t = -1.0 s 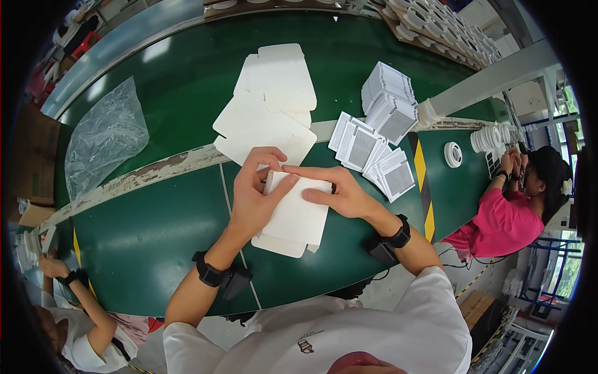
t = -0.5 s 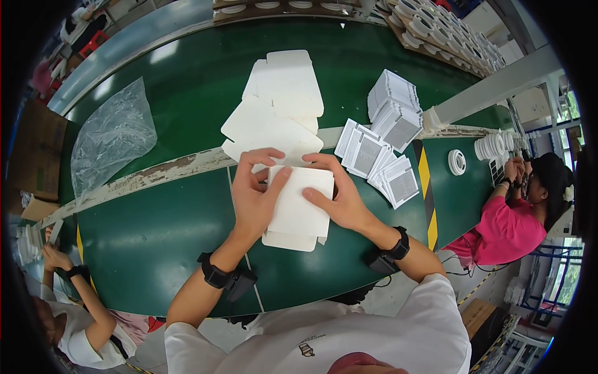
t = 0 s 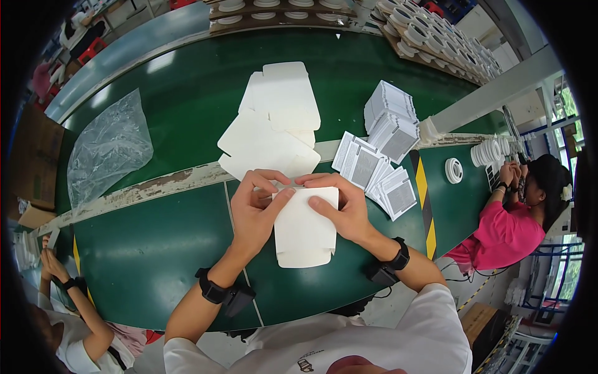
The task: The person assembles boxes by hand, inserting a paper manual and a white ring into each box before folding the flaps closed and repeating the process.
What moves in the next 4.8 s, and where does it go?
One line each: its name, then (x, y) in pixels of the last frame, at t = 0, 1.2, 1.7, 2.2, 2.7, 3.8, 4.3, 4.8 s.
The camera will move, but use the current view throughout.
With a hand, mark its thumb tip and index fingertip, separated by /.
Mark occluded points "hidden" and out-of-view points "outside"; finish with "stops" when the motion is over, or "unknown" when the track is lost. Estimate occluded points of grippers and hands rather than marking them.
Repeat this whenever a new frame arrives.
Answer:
white cardboard box: (306, 224) (309, 171) (315, 177) (307, 167) (301, 180) (308, 191) (302, 191) (314, 205)
printed paper manual: (400, 196) (400, 196) (406, 203) (424, 172) (332, 200) hidden hidden hidden
left hand: (288, 192)/(273, 189) (271, 184)/(275, 157) (277, 186)/(278, 155) (284, 194)/(278, 163) (288, 196)/(281, 171) (283, 200)/(279, 178) (290, 198)/(280, 176) (298, 204)/(290, 186)
right hand: (312, 201)/(307, 186) (406, 194)/(420, 177) (404, 196)/(413, 180) (430, 171)/(433, 164) (343, 219)/(341, 213) (330, 208)/(322, 201) (416, 182)/(419, 171) (451, 173)/(459, 163)

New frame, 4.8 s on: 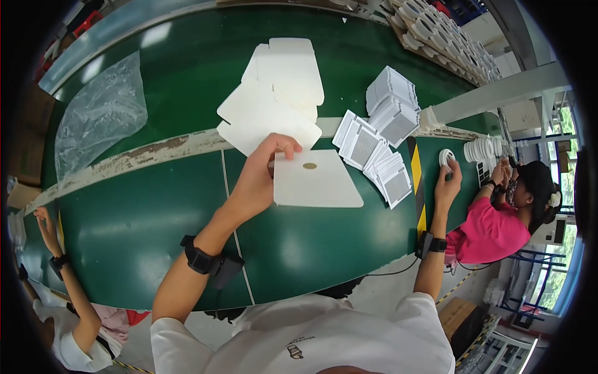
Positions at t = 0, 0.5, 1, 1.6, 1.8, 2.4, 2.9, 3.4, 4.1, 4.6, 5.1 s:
white cardboard box: (314, 180) (323, 174) (316, 171) (315, 167) (310, 156) (312, 168) (329, 169) (233, 165) (79, 224) stops
printed paper manual: hidden hidden hidden (311, 168) (304, 158) hidden hidden hidden hidden hidden hidden
white plastic ring: (447, 159) (434, 189) (392, 176) (325, 159) (305, 155) hidden hidden hidden hidden hidden hidden
flat white box blank: (263, 117) (263, 117) (263, 117) (263, 117) (263, 117) (263, 117) (263, 117) (263, 117) (259, 125) (280, 145) (293, 168)
left hand: (297, 178)/(291, 158) (300, 177)/(298, 156) (296, 176)/(299, 155) (294, 174)/(291, 153) (294, 173)/(286, 148) (280, 169)/(290, 147) (293, 172)/(303, 147) (211, 185)/(209, 157) (244, 178)/(221, 135) (268, 131)/(244, 106) (266, 148)/(305, 142)
right hand: (444, 165)/(453, 157) (455, 193)/(447, 182) (349, 185)/(349, 185) (351, 202)/(357, 197) (337, 190)/(340, 184) (321, 196)/(317, 181) (328, 196)/(323, 185) (362, 167)/(367, 157) (310, 165)/(305, 146) (303, 147)/(301, 124) (305, 156)/(308, 128)

